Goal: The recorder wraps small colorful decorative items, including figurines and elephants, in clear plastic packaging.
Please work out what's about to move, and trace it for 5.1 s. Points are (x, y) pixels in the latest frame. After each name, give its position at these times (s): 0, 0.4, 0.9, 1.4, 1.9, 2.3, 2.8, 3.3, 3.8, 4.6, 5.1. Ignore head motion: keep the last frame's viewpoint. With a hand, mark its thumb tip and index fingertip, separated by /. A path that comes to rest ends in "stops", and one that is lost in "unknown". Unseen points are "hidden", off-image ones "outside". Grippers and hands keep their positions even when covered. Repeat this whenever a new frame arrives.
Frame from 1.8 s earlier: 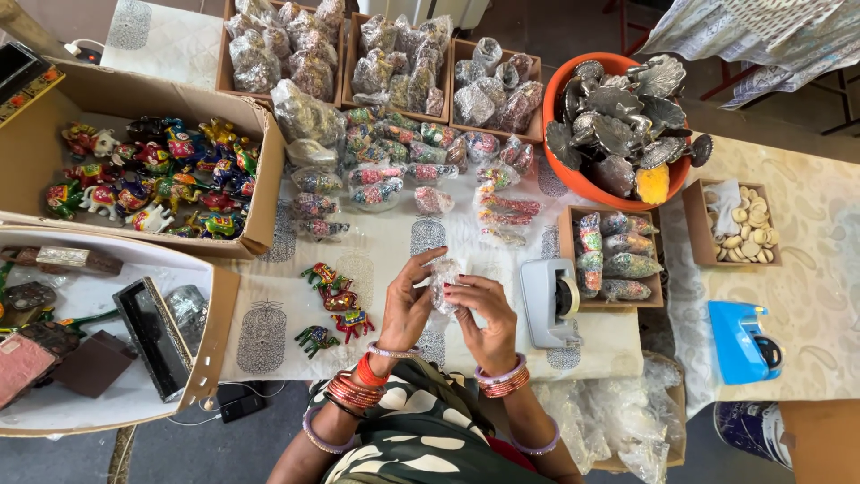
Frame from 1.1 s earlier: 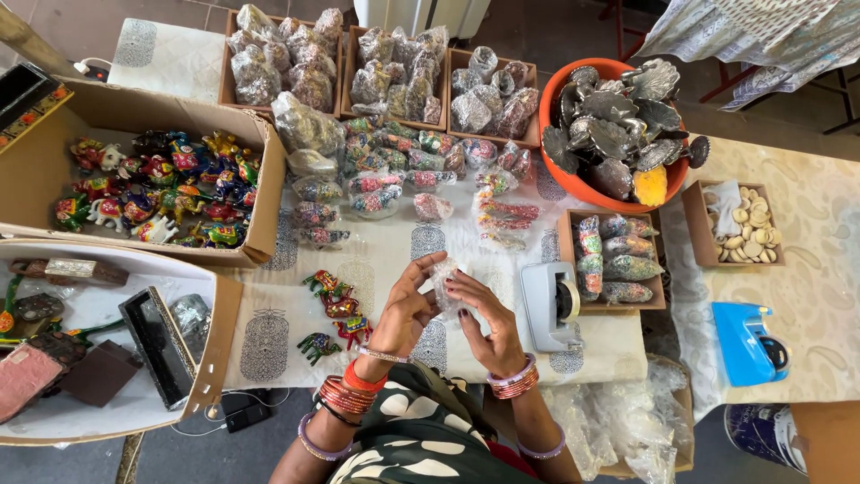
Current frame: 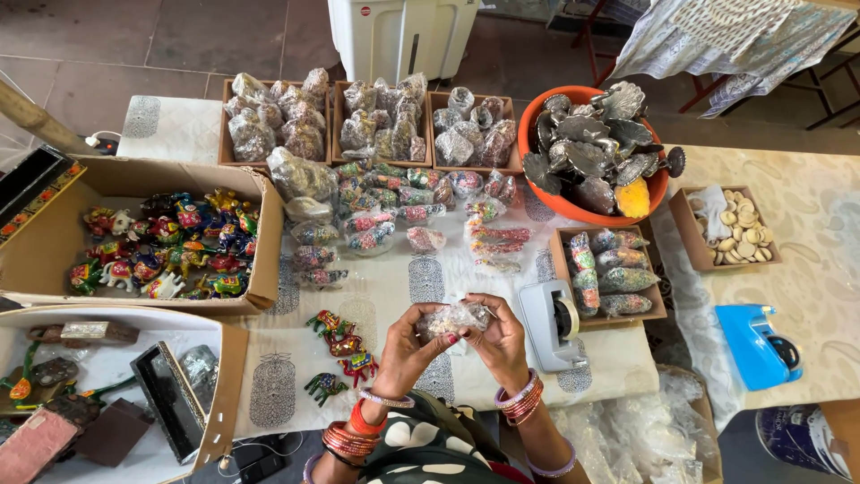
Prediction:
small white figurine in clear plastic wrap: (450, 321) (446, 318) (440, 321) (439, 325) (435, 328) (439, 330) (441, 335) (443, 328) (444, 328) (443, 339) (449, 361)
left hand: (455, 337)/(446, 312) (448, 332)/(437, 310) (453, 334)/(444, 308) (452, 337)/(445, 317) (446, 339)/(443, 316) (451, 336)/(454, 320) (447, 342)/(457, 334) (451, 346)/(456, 347) (448, 352)/(457, 344) (464, 360)/(447, 314) (459, 391)/(464, 341)
right hand: (462, 330)/(469, 297) (458, 328)/(471, 293) (466, 321)/(474, 292) (466, 320)/(476, 290) (467, 320)/(467, 310) (470, 323)/(466, 317) (473, 319)/(469, 318) (473, 313)/(468, 315) (471, 305)/(466, 307) (464, 329)/(463, 327) (474, 305)/(471, 302)

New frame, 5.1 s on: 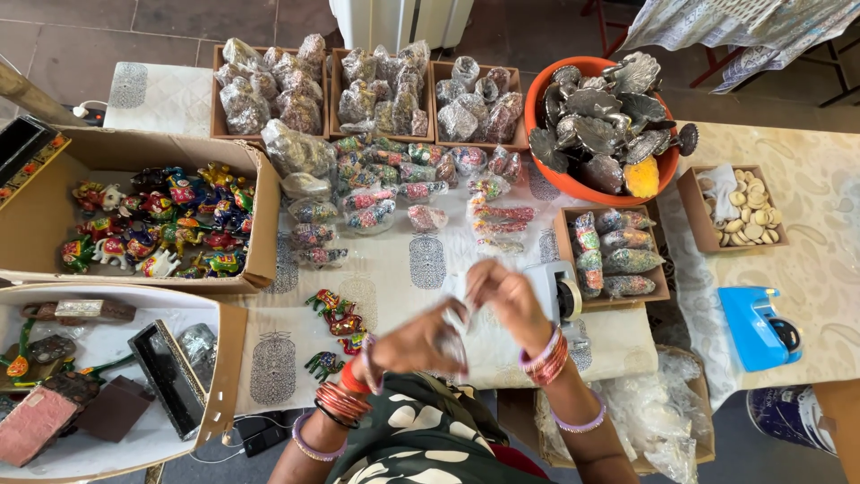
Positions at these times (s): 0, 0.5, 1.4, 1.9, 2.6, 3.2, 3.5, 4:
small white figurine in clear plastic wrap: (450, 342) (426, 323) (443, 292) (450, 300) (457, 318) (463, 332) (452, 327) (453, 306)
left hand: (461, 371)/(466, 322) (434, 303)/(433, 290) (449, 312)/(425, 278) (447, 314)/(438, 295) (461, 340)/(453, 317) (461, 352)/(464, 318) (443, 361)/(465, 345) (458, 336)/(436, 278)
right hand: (477, 285)/(473, 282) (503, 257)/(491, 255) (455, 311)/(486, 250) (462, 302)/(485, 252) (463, 301)/(471, 258) (461, 316)/(458, 271) (463, 319)/(456, 277) (460, 317)/(479, 259)

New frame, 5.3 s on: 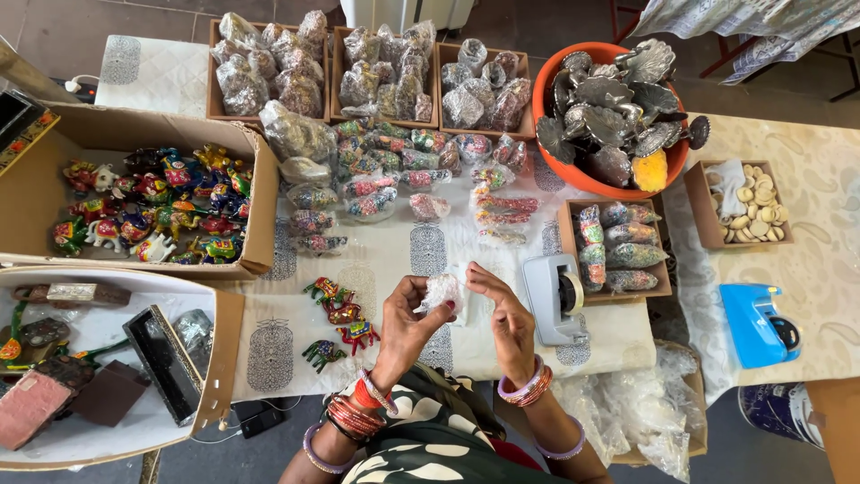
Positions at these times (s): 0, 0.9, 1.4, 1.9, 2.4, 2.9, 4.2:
left hand: (450, 305)/(438, 287) (451, 302)/(441, 284) (452, 301)/(441, 283) (452, 302)/(440, 282) (452, 305)/(449, 281) (444, 295)/(442, 285) (441, 289)/(432, 286)
right hand: (497, 315)/(473, 303) (457, 343)/(456, 295) (452, 345)/(456, 296) (459, 341)/(456, 295) (458, 340)/(457, 296) (440, 344)/(446, 305) (444, 335)/(443, 308)

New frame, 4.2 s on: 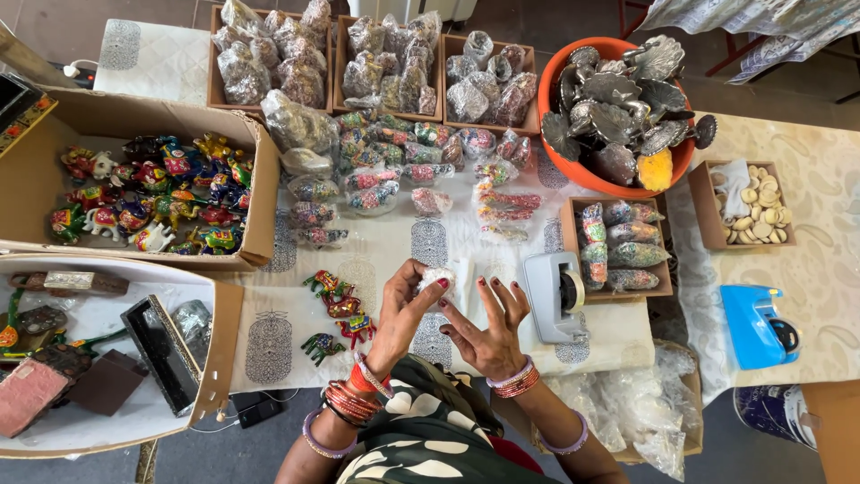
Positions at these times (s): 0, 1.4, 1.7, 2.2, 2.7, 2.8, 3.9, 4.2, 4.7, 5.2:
left hand: (441, 285)/(432, 281) (439, 285)/(440, 286) (443, 291)/(443, 283) (438, 288)/(445, 283) (446, 296)/(445, 280) (447, 294)/(444, 281) (450, 297)/(448, 280) (445, 294)/(433, 287) (444, 293)/(422, 278) (440, 292)/(445, 266)
right hand: (443, 331)/(443, 304) (452, 319)/(447, 310) (453, 320)/(450, 308) (452, 321)/(450, 305) (443, 317)/(453, 297) (444, 317)/(452, 298) (471, 294)/(461, 289) (470, 285)/(465, 276) (458, 286)/(460, 275) (454, 292)/(453, 278)

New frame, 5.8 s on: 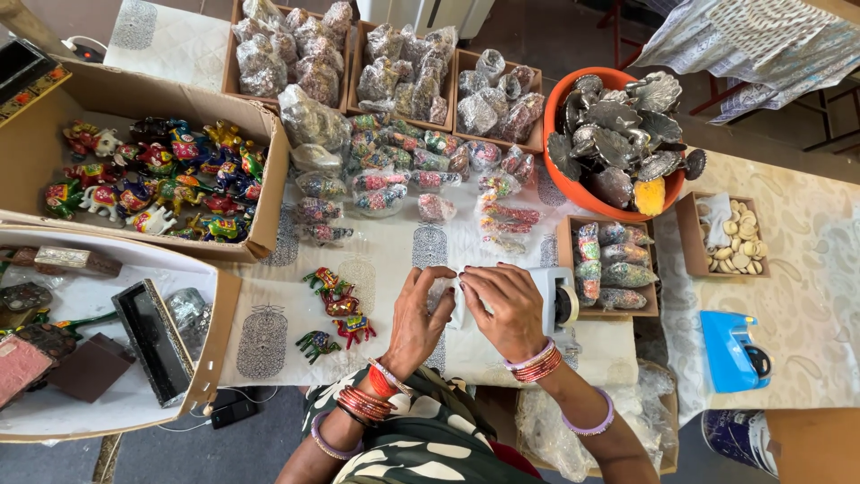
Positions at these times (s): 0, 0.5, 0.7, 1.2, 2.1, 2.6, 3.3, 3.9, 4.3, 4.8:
small white figurine in clear plastic wrap: (441, 292) (439, 293) (438, 293) (436, 291) (441, 279) (452, 288) (454, 282) (456, 292) (438, 304) (411, 322)
left hand: (449, 294)/(450, 273) (447, 296)/(451, 271) (446, 295)/(449, 274) (445, 293)/(447, 273) (433, 282)/(446, 261) (447, 280)/(458, 268) (450, 290)/(450, 258) (441, 300)/(442, 284) (425, 310)/(425, 293) (404, 333)/(398, 315)
right hand: (467, 287)/(466, 274) (469, 289)/(463, 276) (465, 292)/(461, 278) (460, 297)/(455, 280) (438, 323)/(449, 281) (445, 318)/(466, 277) (461, 302)/(471, 276) (472, 302)/(463, 287) (446, 312)/(445, 307) (416, 333)/(420, 329)

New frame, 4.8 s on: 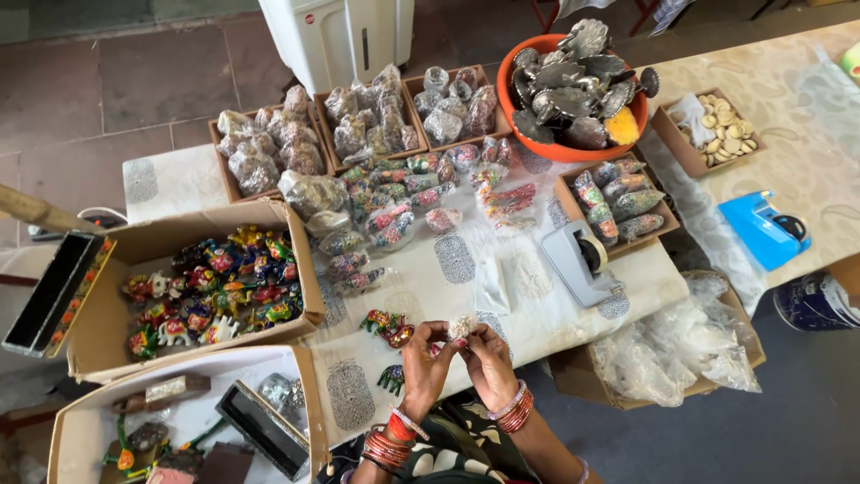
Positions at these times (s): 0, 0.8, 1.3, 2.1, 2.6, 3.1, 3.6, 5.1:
small white figurine in clear plastic wrap: (462, 329) (510, 282) (510, 246) (476, 217) (447, 215) (442, 221) (442, 217) hidden
left hand: (461, 341)/(449, 328) (507, 294)/(499, 288) (509, 260)/(490, 249) (461, 272)/(451, 263) (434, 244)/(427, 224) (429, 231)/(427, 216) (431, 231)/(430, 208) (422, 228)/(412, 213)
right hand: (470, 336)/(472, 331) (516, 291)/(518, 289) (532, 258)/(522, 234) (473, 224)/(472, 220) (443, 222)/(449, 202) (439, 225)/(441, 210) (437, 225)/(443, 211) (432, 223)/(431, 221)

